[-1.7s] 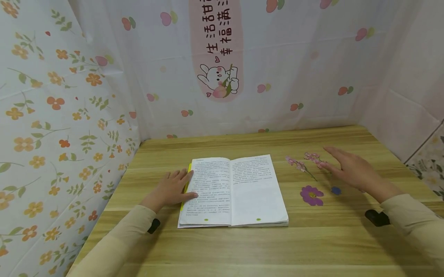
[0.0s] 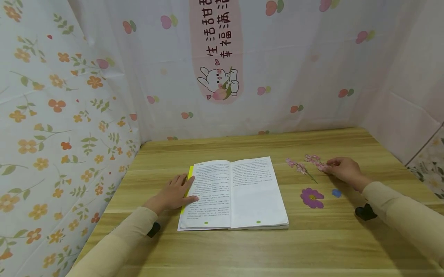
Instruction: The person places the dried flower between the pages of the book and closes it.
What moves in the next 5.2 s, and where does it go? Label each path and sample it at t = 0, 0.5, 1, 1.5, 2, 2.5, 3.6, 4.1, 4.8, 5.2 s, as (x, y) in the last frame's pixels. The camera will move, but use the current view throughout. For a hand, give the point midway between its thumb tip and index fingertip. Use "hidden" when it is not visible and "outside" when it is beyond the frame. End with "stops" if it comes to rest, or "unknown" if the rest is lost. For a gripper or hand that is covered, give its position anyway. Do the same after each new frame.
pink dried flower sprig: (316, 162) (317, 161) (318, 161) (311, 156) (284, 157) (249, 172) (239, 189) stops
right hand: (328, 166) (328, 167) (329, 165) (320, 156) (292, 161) (258, 177) (246, 193) (261, 172) (264, 166) (264, 165)

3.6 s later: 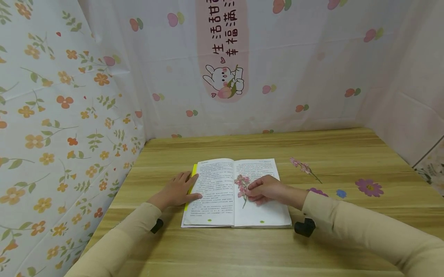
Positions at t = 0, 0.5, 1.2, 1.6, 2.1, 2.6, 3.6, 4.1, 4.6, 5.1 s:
right hand: (250, 192) (265, 171) (268, 165) (268, 164) (270, 149) (260, 157) (228, 207) (224, 214) stops

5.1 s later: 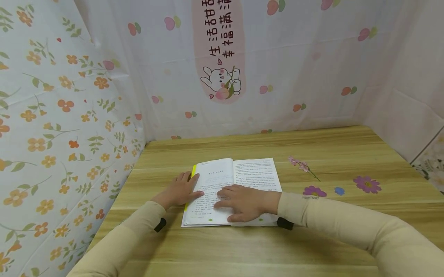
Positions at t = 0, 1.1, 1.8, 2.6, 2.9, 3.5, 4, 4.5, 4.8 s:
light purple pressed flower: (367, 184) (367, 184) (367, 184) (366, 183) (366, 185) (367, 184) (362, 177) (341, 171) (324, 169)
right hand: (223, 213) (334, 167) (378, 175) (372, 180) (372, 181) (373, 179) (367, 173) (349, 168) (333, 165)

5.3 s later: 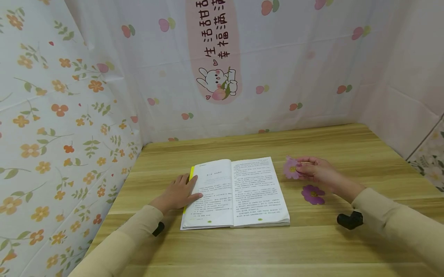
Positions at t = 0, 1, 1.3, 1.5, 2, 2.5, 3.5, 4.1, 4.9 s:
light purple pressed flower: (293, 168) (248, 180) (244, 184) (242, 186) (238, 188) stops
right hand: (299, 166) (253, 176) (248, 180) (247, 182) (248, 180) (260, 163) (263, 165) (264, 163) (259, 146)

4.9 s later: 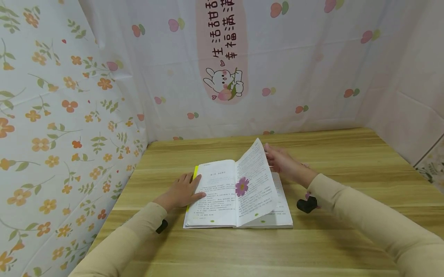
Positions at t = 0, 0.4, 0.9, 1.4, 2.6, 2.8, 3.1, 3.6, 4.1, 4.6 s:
left hand: (205, 185) (205, 185) (202, 183) (194, 175) (206, 187) stops
right hand: (264, 148) (245, 167) (230, 194) (224, 204) (219, 215) (219, 215) (219, 213) (243, 195) (287, 175) (326, 171)

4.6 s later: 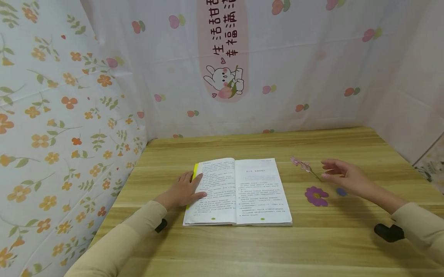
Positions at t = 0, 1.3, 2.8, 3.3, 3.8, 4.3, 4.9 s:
small blue pressed flower: (341, 192) (341, 191) (296, 176) (263, 177) (243, 185) (239, 189) (240, 190)
right hand: (326, 169) (343, 188) (298, 174) (264, 174) (245, 183) (240, 188) (244, 185)

